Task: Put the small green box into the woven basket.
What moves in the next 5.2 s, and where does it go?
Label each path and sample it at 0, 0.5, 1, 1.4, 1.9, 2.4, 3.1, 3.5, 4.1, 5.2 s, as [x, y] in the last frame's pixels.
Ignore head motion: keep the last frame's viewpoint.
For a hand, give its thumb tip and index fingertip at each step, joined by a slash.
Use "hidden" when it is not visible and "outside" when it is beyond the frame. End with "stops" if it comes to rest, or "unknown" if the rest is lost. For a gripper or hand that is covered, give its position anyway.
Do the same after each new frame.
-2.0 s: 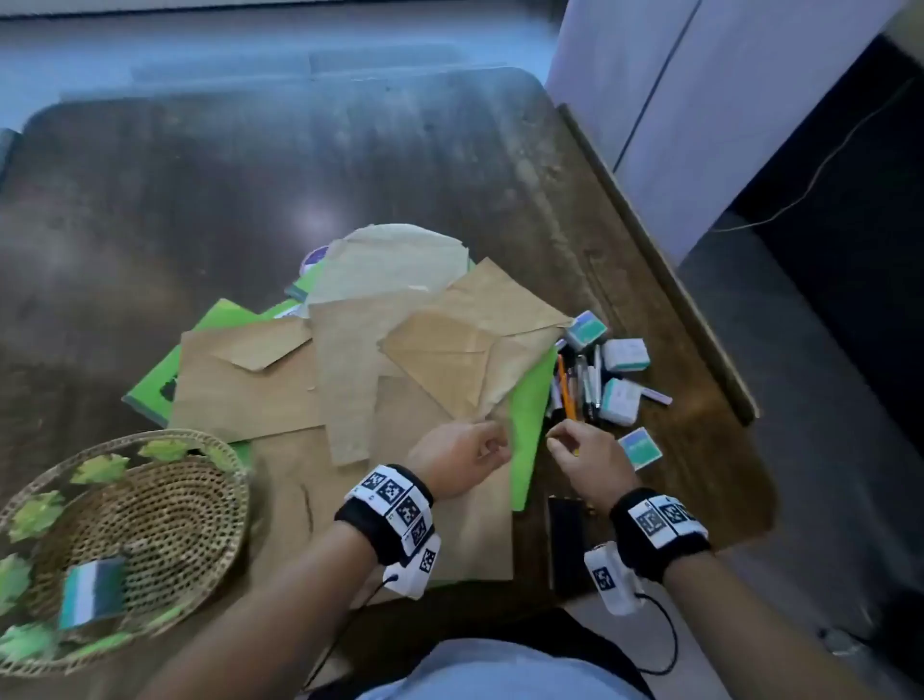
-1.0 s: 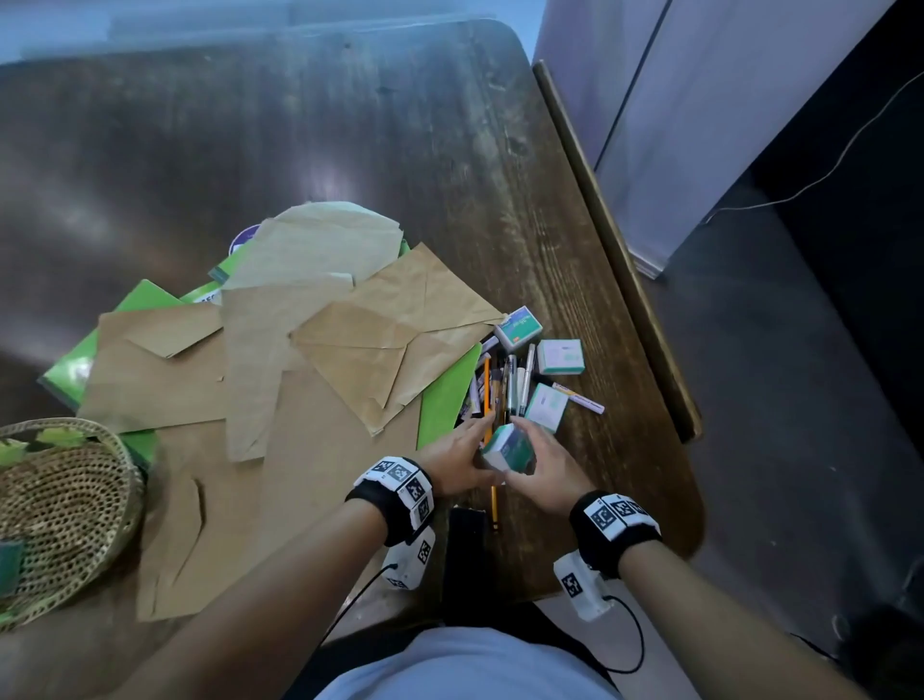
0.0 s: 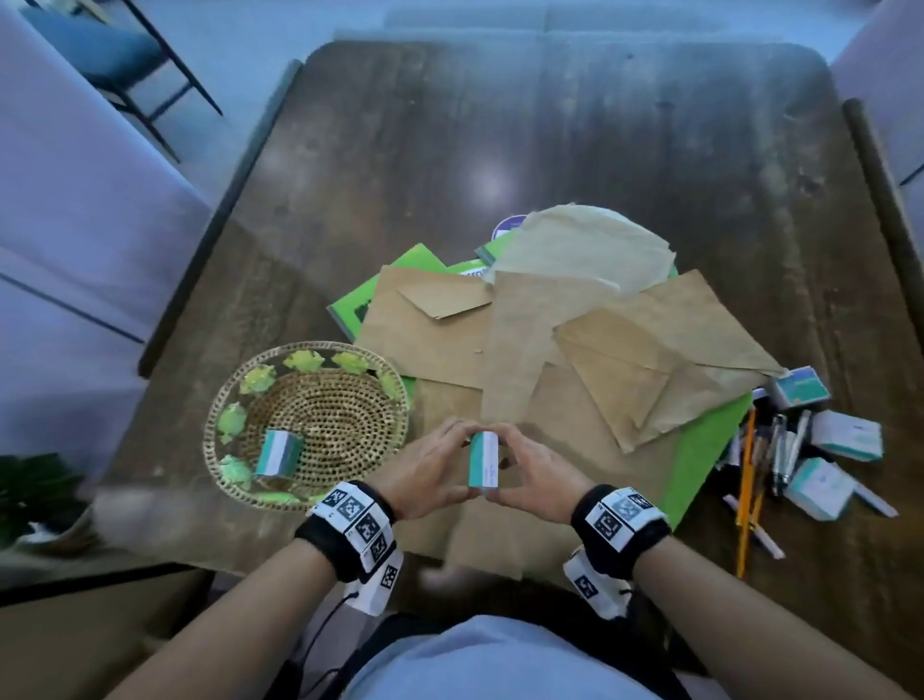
small green and white box: [484, 460] [310, 450] [297, 456] stops
small green and white box: [820, 488] [820, 488] [820, 488] [820, 488] [820, 488] [820, 488] [800, 489] [798, 488] [724, 473] [346, 448]
left hand: [483, 489]/[485, 426] [280, 484]/[283, 420] [281, 462]/[295, 427] [282, 479]/[291, 430] [348, 447]/[359, 400] [624, 461]/[596, 459] [787, 510]/[763, 505] [825, 488]/[784, 468] [765, 487]/[733, 449] [333, 447]/[321, 432]
right hand: [481, 494]/[482, 432] [314, 476]/[311, 423] [298, 473]/[303, 429] [285, 482]/[305, 421] [357, 439]/[360, 420] [656, 472]/[657, 467] [795, 504]/[822, 460] [787, 511]/[806, 468] [730, 504]/[741, 439] [325, 472]/[337, 408]

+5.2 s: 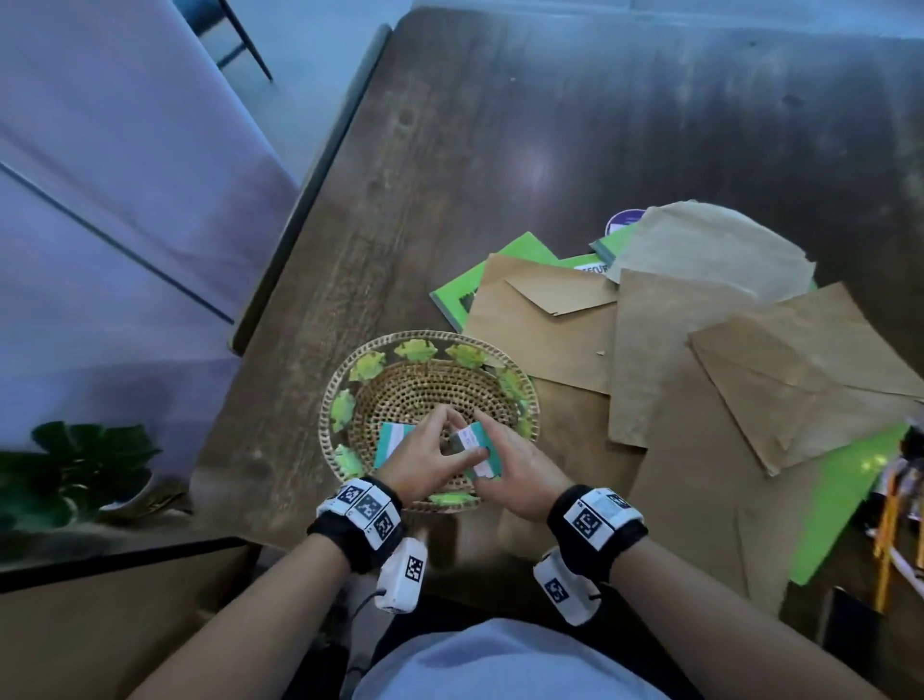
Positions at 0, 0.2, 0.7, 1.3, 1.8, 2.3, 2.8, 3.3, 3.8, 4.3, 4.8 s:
small green and white box: [479, 449] [456, 450] [444, 464] stops
small green and white box: outside outside outside outside outside outside outside outside outside [655, 421] [458, 422]
left hand: [485, 450]/[465, 432] [446, 469]/[440, 433] [438, 470]/[440, 443] [433, 471]/[438, 444] [521, 459]/[526, 424] [797, 472]/[791, 426] outside outside outside [667, 440]/[664, 410] [450, 435]/[450, 413]
right hand: [472, 476]/[477, 407] [469, 472]/[453, 430] [453, 473]/[454, 458] [448, 480]/[451, 456] [530, 452]/[533, 420] [827, 472]/[831, 442] outside outside outside [670, 442]/[668, 417] [466, 434]/[465, 414]

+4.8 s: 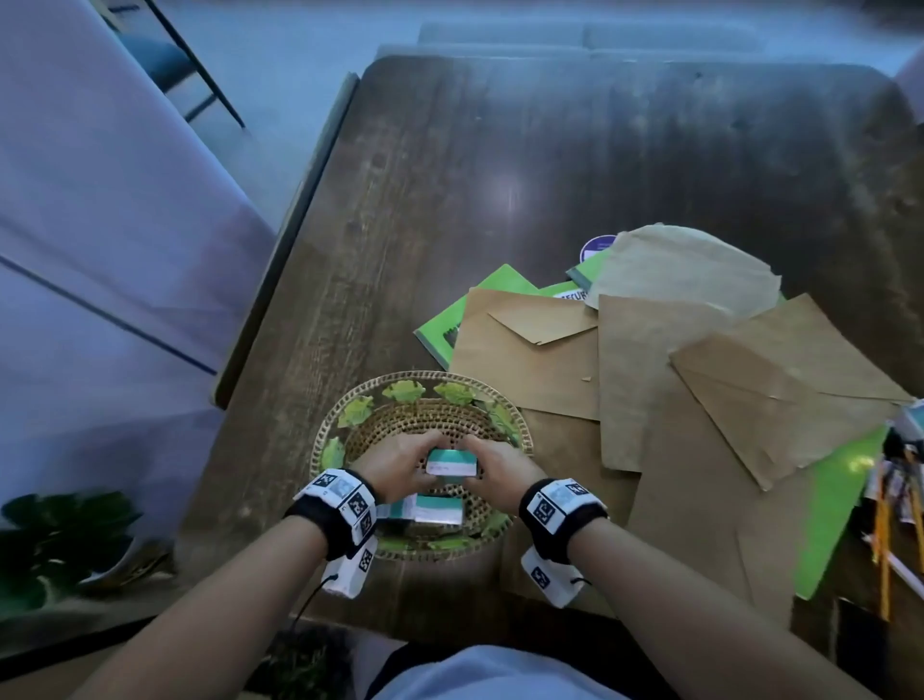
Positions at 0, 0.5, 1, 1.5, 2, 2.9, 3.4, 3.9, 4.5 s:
small green and white box: [452, 462] [443, 487] [442, 482] [439, 483] stops
small green and white box: [912, 420] [912, 420] [912, 420] [912, 420] [912, 420] outside [903, 424] [674, 432] [407, 475]
left hand: [445, 477]/[443, 454] [434, 528]/[440, 463] [431, 516]/[438, 463] [542, 499]/[545, 436] [890, 473]/[877, 432] [919, 429]/[904, 412] [903, 427]/[887, 408] [665, 449]/[656, 423] [409, 489]/[402, 469]
right hand: [461, 475]/[458, 453] [462, 530]/[450, 463] [460, 524]/[456, 458] [555, 477]/[560, 427] [878, 449]/[879, 427] [917, 414]/outside [883, 441]/[899, 399] [679, 457]/[680, 428] [418, 488]/[413, 446]

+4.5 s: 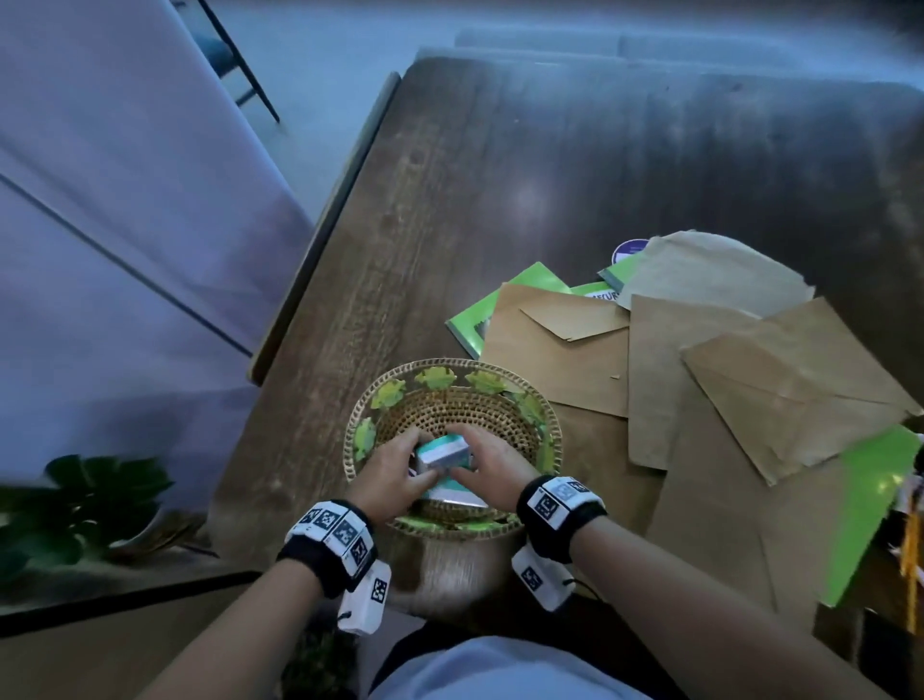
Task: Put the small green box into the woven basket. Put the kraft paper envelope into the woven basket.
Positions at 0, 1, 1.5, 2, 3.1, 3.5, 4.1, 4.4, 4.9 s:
small green and white box: [442, 453] [424, 461] [428, 463] [417, 468] stops
small green and white box: hidden hidden hidden hidden hidden [892, 423] [878, 431] [871, 435] [889, 429]
green notebook: [868, 498] [868, 498] [868, 498] [868, 498] [881, 449] [831, 434] [845, 402] [832, 390] [823, 385]
left hand: [442, 468]/[435, 449] [436, 479]/[413, 439] [454, 474]/[415, 441] [569, 446]/[559, 418] [860, 496]/[866, 450] [802, 473]/[819, 424] [867, 461]/[871, 412] [861, 423]/[871, 395] [884, 444]/[865, 398]
right hand: [450, 467]/[447, 428] [455, 484]/[444, 446] [472, 469]/[465, 442] [588, 451]/[580, 440] [866, 498]/[853, 464] [866, 488]/[868, 468] [881, 446]/[875, 403] [895, 446]/[870, 404] [889, 448]/[900, 417]

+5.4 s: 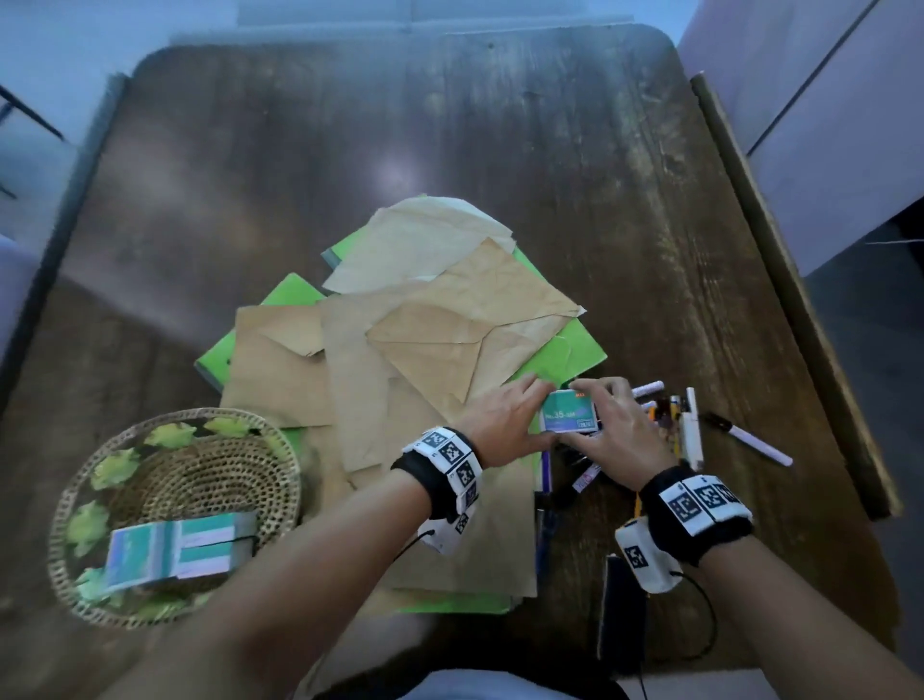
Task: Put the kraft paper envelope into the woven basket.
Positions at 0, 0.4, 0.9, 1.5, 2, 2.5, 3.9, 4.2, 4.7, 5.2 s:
small green and white box: [570, 411] [317, 515] [161, 550] [167, 556] [173, 551] stops
large kraft paper envelope: [455, 498] [455, 498] [455, 498] [455, 498] [455, 498] [455, 498] [446, 488] [452, 506] [459, 565] [451, 565]
left hand: [557, 434]/[550, 390] [316, 545]/[305, 500] [164, 573]/[151, 545] [141, 580]/[149, 519] [145, 572]/[158, 520] [157, 567]/[162, 527] [397, 425]/[383, 409] [404, 456]/[398, 443] [394, 453]/[371, 438] [360, 405]/[325, 392]
right hand: [561, 435]/[572, 387] [325, 536]/[317, 473] [163, 590]/[171, 505] [183, 574]/[150, 514] [173, 577]/[184, 509] [193, 567]/[190, 522] [497, 462]/[530, 435] [509, 463]/[535, 442] [512, 477]/[530, 454] [459, 435]/[464, 425]

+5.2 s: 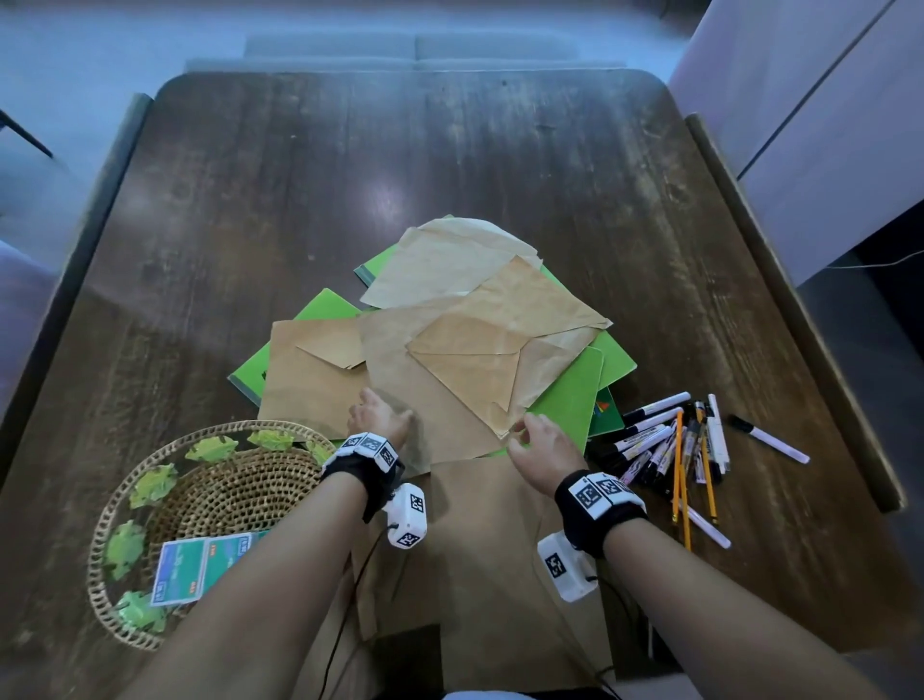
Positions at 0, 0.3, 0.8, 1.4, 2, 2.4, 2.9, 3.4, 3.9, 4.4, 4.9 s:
large kraft paper envelope: [422, 393] [420, 393] [373, 363] [471, 461] [502, 506] [502, 529] [500, 559] [519, 521] [519, 534] stops
small creased kraft envelope: [507, 343] [505, 337] [489, 305] [490, 317] [490, 317] [490, 317] [490, 317] [490, 317] [490, 317] [493, 311] [516, 388]
left hand: [408, 415]/[370, 402] [393, 413]/[387, 400] [318, 401]/[314, 392] [379, 471]/[385, 467] [446, 513]/[436, 520] [436, 524]/[419, 506] [438, 563]/[420, 540] [458, 516]/[438, 497] [452, 344]/[436, 335] [445, 313]/[426, 306] [450, 368]/[440, 357]
right hand: [512, 440]/[514, 431] [488, 413]/[491, 400] [449, 373]/[469, 367] [502, 434]/[493, 421] [554, 483]/[542, 477] [553, 502]/[547, 496] [572, 553]/[586, 531] [585, 518]/[592, 487] [532, 368]/[540, 367] [530, 346]/[539, 336] [574, 403]/[569, 385]

